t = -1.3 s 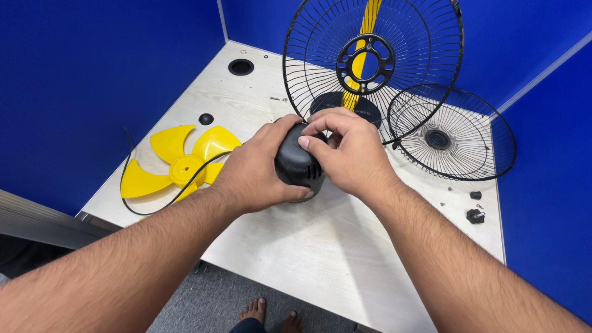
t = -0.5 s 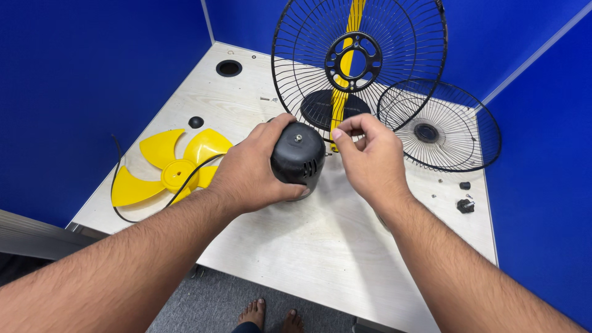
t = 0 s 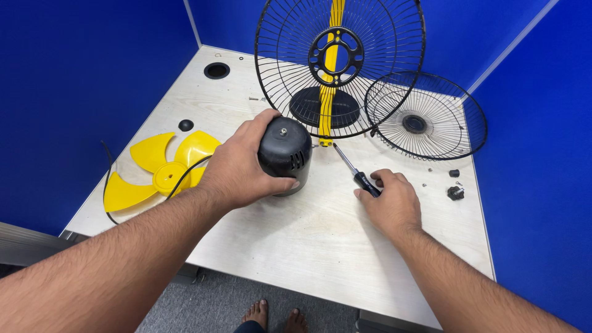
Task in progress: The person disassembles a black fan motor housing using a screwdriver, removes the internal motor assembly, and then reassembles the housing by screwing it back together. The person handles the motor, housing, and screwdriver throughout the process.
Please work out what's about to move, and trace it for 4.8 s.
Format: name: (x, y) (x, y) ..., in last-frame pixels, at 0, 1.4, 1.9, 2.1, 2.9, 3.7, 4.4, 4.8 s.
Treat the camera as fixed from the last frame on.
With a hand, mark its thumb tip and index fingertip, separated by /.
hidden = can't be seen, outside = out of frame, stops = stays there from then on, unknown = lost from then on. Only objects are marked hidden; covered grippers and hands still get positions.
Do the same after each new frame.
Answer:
black-handled screwdriver: (361, 178) (369, 84) (363, 83) (364, 80) (323, 55) (302, 53) stops
right hand: (361, 194)/(377, 183) (387, 62)/(418, 34) (376, 63)/(409, 26) (377, 59)/(410, 25) (324, 8)/outside outside outside outside

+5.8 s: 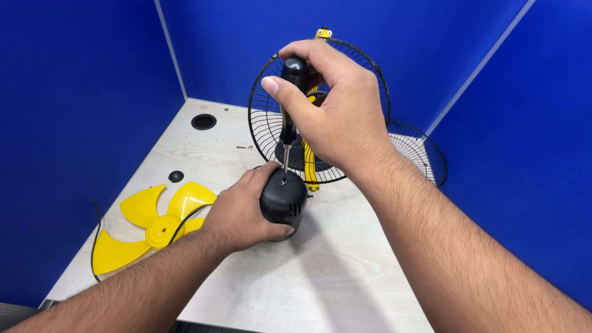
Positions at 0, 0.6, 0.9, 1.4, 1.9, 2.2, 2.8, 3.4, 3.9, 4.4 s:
right hand: (266, 83)/(280, 53) (269, 84)/(279, 36) (266, 91)/(282, 58) (283, 82)/(283, 39) (295, 81)/(281, 28) (277, 78)/(308, 72) (272, 75)/(293, 51) (275, 78)/(285, 51) (279, 78)/(278, 42) (273, 92)/(292, 63)

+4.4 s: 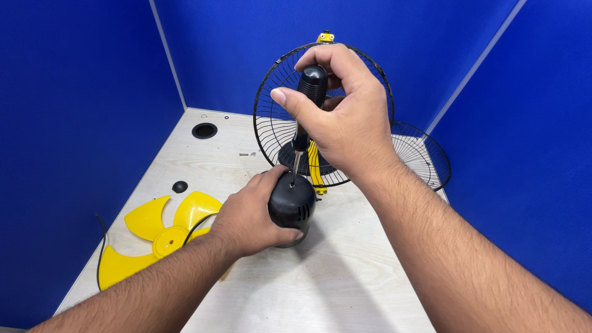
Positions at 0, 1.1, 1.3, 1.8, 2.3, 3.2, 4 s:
right hand: (283, 97)/(300, 69) (300, 85)/(297, 42) (281, 95)/(295, 64) (285, 97)/(307, 41) (288, 87)/(296, 59) (297, 101)/(309, 67) (287, 99)/(296, 59)

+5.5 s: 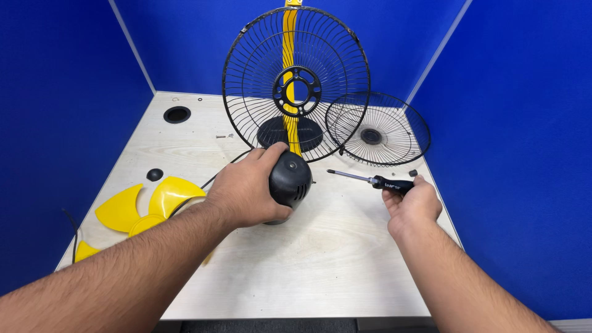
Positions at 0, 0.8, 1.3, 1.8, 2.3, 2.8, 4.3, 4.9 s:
black plastic motor housing: (290, 182) (310, 199) (302, 201) (302, 203) (296, 204) (288, 207) (278, 204) (276, 207)
black-handled screwdriver: (377, 182) (378, 199) (363, 196) (368, 201) (366, 208) (364, 208) (352, 205) (352, 205)
small silver screw: (292, 166) (292, 166) (311, 194) (318, 200) (316, 203) hidden hidden hidden
left hand: (284, 218)/(280, 149) (291, 233)/(309, 169) (276, 232)/(303, 172) (279, 233)/(300, 173) (276, 232)/(303, 175) (280, 240)/(286, 174) (249, 224)/(254, 179) (246, 227)/(251, 181)
right hand: (421, 180)/(410, 182) (418, 193)/(409, 197) (403, 185)/(394, 192) (399, 190)/(397, 197) (395, 199)/(391, 206) (389, 208)/(390, 205) (298, 223)/(317, 190) (295, 231)/(311, 193)

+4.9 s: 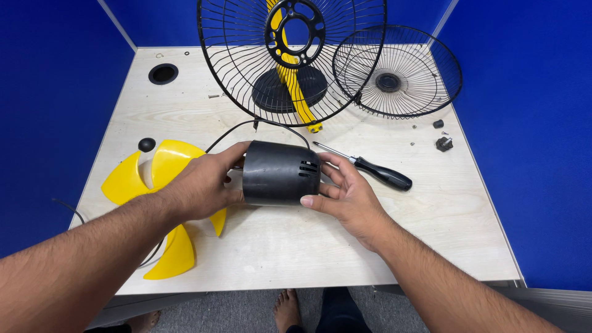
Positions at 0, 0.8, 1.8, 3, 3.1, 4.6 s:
black plastic motor housing: (281, 174) (280, 171) (263, 157) (295, 160) (294, 160) (302, 163)
metal fan motor: (238, 168) (225, 175) hidden (259, 173) (258, 169) (254, 174)
yellow fan blade: (165, 205) (160, 222) (163, 230) (168, 225) (169, 226) (162, 230)
left hand: (250, 199)/(251, 146) (250, 204)/(257, 162) (237, 193)/(255, 166) (286, 172)/(267, 161) (274, 187)/(265, 159) (242, 201)/(255, 155)
right hand: (304, 201)/(320, 155) (289, 184)/(314, 142) (278, 176)/(298, 135) (304, 167)/(330, 138) (305, 164)/(331, 140) (291, 182)/(292, 179)

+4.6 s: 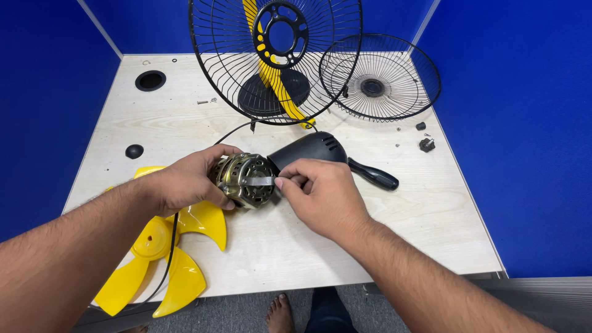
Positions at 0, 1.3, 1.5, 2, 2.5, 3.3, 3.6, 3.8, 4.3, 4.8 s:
metal fan motor: (245, 179) (244, 152) stops
yellow fan blade: (153, 239) (164, 246) stops
left hand: (234, 207)/(246, 161) (244, 186)/(236, 126) (246, 185)/(237, 125) (243, 186)/(235, 126) (242, 185)/(231, 122) (240, 183)/(237, 118) (236, 182)/(229, 119) (240, 181)/(230, 118) (239, 183)/(230, 121) (239, 185)/(231, 123)
right hand: (283, 186)/(284, 183) (297, 152)/(296, 166) (298, 152)/(296, 166) (303, 161)/(306, 169) (298, 153)/(297, 163) (288, 174)/(277, 156) (306, 149)/(306, 155) (298, 148)/(300, 156) (297, 152)/(298, 153) (298, 150)/(303, 160)

